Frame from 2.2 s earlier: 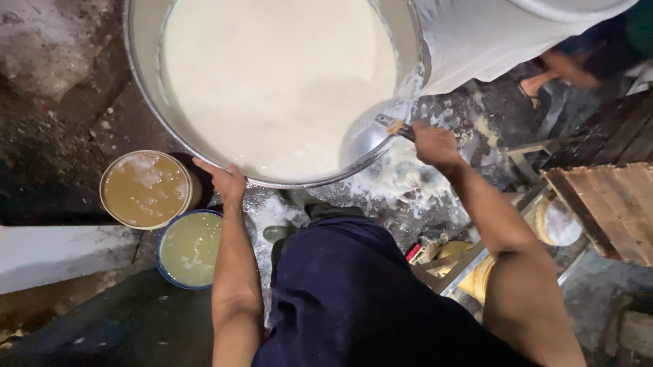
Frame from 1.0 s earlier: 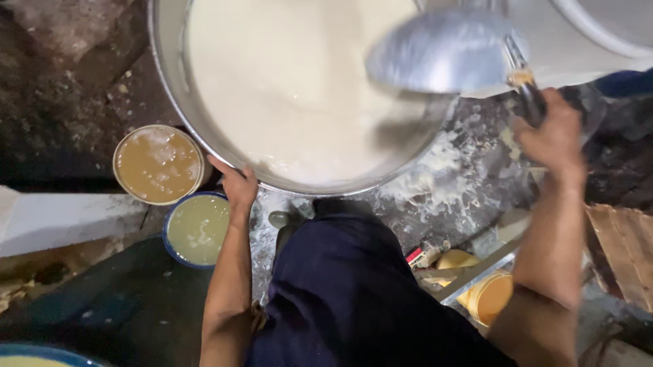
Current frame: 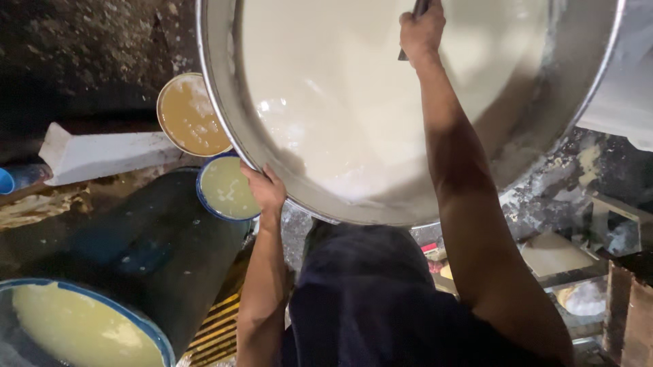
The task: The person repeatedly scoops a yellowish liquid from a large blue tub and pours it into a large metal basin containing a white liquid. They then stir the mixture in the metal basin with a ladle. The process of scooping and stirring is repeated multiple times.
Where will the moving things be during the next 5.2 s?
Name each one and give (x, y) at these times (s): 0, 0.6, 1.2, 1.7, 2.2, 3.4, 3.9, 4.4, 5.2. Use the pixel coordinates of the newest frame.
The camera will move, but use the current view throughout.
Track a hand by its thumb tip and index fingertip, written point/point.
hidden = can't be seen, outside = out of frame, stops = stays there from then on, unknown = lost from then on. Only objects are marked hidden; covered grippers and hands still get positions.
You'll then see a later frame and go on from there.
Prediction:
large metal ladle: (420, 8) (364, 19) (334, 51) (387, 94) (443, 127) (291, 103) (12, 253) (83, 277) (84, 346)
left hand: (266, 166)/(240, 157) (264, 166)/(239, 157) (266, 166)/(242, 155) (269, 162)/(241, 152) (274, 159)/(252, 149) (243, 251)/(223, 247) outside outside outside
right hand: (407, 16)/(417, 10) (364, 36)/(372, 25) (363, 95)/(376, 79) (405, 134)/(414, 126) (458, 149)/(469, 147) (320, 196)/(324, 191) (132, 279)/(135, 273) (140, 271)/(138, 266) (138, 332)/(141, 325)

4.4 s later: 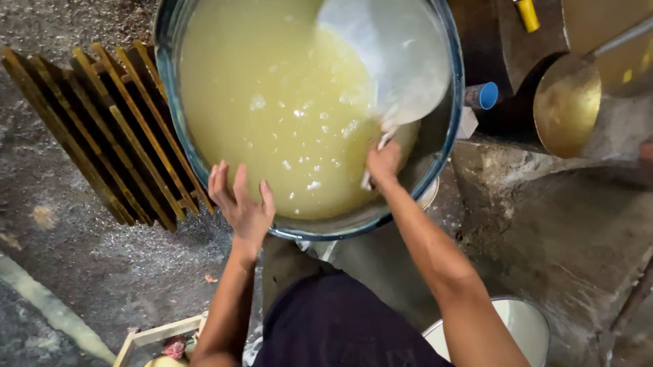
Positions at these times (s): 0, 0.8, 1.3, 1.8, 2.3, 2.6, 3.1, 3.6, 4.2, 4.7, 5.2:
large metal ladle: (388, 66) (341, 107) (504, 262) outside outside outside outside outside outside outside (451, 102)
left hand: (262, 180)/(242, 166) (259, 174)/(240, 161) (259, 182)/(242, 168) (427, 284)/(434, 270) (502, 327)/(530, 308) (498, 321)/(533, 313) (502, 322)/(539, 312) (506, 325)/(541, 312) (474, 320)/(496, 301) (383, 252)/(386, 232) (290, 208)/(279, 192)
right hand: (371, 141)/(378, 140) (357, 212)/(363, 214) (457, 346)/(457, 349) outside outside outside outside outside outside (476, 361)/(477, 358) (413, 163)/(422, 163)

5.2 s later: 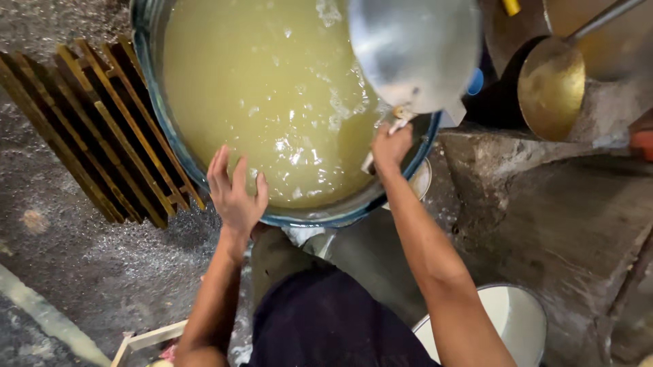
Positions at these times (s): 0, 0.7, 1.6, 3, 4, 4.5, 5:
large metal ladle: (413, 56) (271, 72) (481, 231) (527, 353) outside outside (468, 71)
left hand: (259, 173)/(244, 156) (245, 174)/(223, 159) (207, 167)/(190, 152) (450, 270)/(459, 246) (442, 268)/(453, 237) (405, 235)/(408, 211) (239, 157)/(217, 137)
right hand: (383, 123)/(392, 122) (310, 171)/(314, 167) (437, 313)/(437, 317) (479, 356)/(476, 358) outside (480, 364)/outside (390, 151)/(398, 147)

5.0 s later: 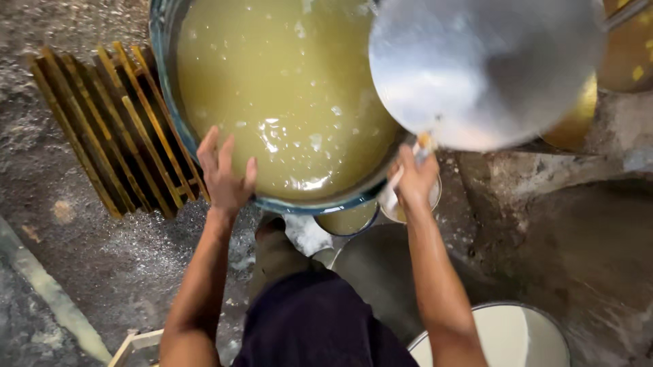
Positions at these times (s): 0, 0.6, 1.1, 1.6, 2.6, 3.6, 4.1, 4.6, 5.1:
large metal ladle: (480, 71) (246, 55) (249, 44) (432, 164) (503, 342) outside outside outside (507, 308)
left hand: (252, 158)/(232, 138) (217, 127)/(201, 111) (202, 119)/(180, 102) (195, 113)/(181, 103) (436, 298)/(454, 275) (438, 288)/(456, 262) (433, 287)/(458, 262) (435, 290)/(456, 265) (436, 283)/(456, 263)
right hand: (403, 152)/(411, 148) (278, 127)/(280, 124) (287, 138)/(291, 137) (403, 252)/(404, 254) (451, 348)/(450, 350) outside outside outside (457, 335)/(476, 345)

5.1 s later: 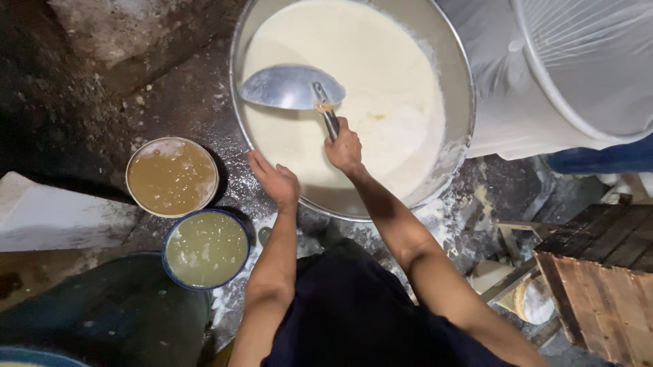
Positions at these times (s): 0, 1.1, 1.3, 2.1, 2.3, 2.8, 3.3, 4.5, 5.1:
large metal ladle: (296, 90) (380, 169) (398, 170) (487, 113) (469, 92) (438, 87) (428, 140) (346, 189) (296, 134)
left hand: (278, 166)/(252, 150) (267, 166)/(247, 149) (267, 167)/(247, 149) (264, 165)/(245, 147) (265, 167)/(246, 148) (268, 181)/(247, 164) (270, 181)/(250, 166) (263, 174)/(245, 157) (261, 173)/(238, 155)
right hand: (331, 139)/(339, 119) (414, 206)/(419, 185) (433, 203)/(436, 189) (519, 147)/(522, 150) (497, 136)/(505, 126) (459, 134)/(467, 126) (453, 183)/(460, 174) (367, 245)/(372, 243) (335, 194)/(338, 194)

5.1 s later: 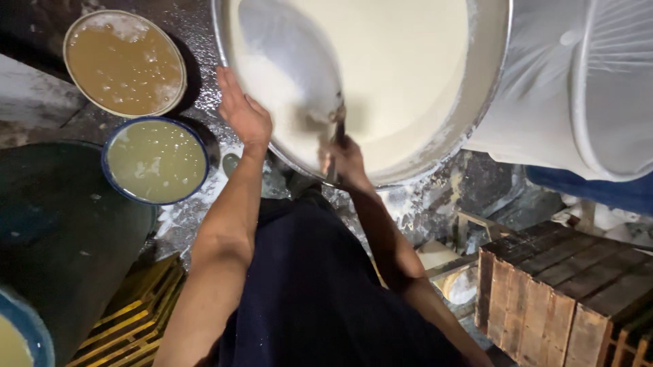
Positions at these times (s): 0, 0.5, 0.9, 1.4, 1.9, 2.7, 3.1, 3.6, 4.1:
large metal ladle: (298, 59) outside outside outside (277, 50) (315, 124) (353, 154) (407, 175) (447, 174)
left hand: (248, 96)/(223, 67) (244, 93)/(218, 63) (240, 93)/(214, 65) (237, 97)/(211, 68) (234, 98)/(211, 70) (235, 92)/(210, 76) (239, 88)/(214, 71) (244, 89)/(217, 71) (244, 90)/(215, 73)
right hand: (326, 143)/(329, 143) (353, 18)/(366, 16) (319, 9)/(331, 8) (288, 65)/(302, 61) (294, 120)/(308, 110) (339, 173)/(350, 159) (382, 196)/(386, 182) (435, 216)/(438, 203) (488, 217)/(488, 205)

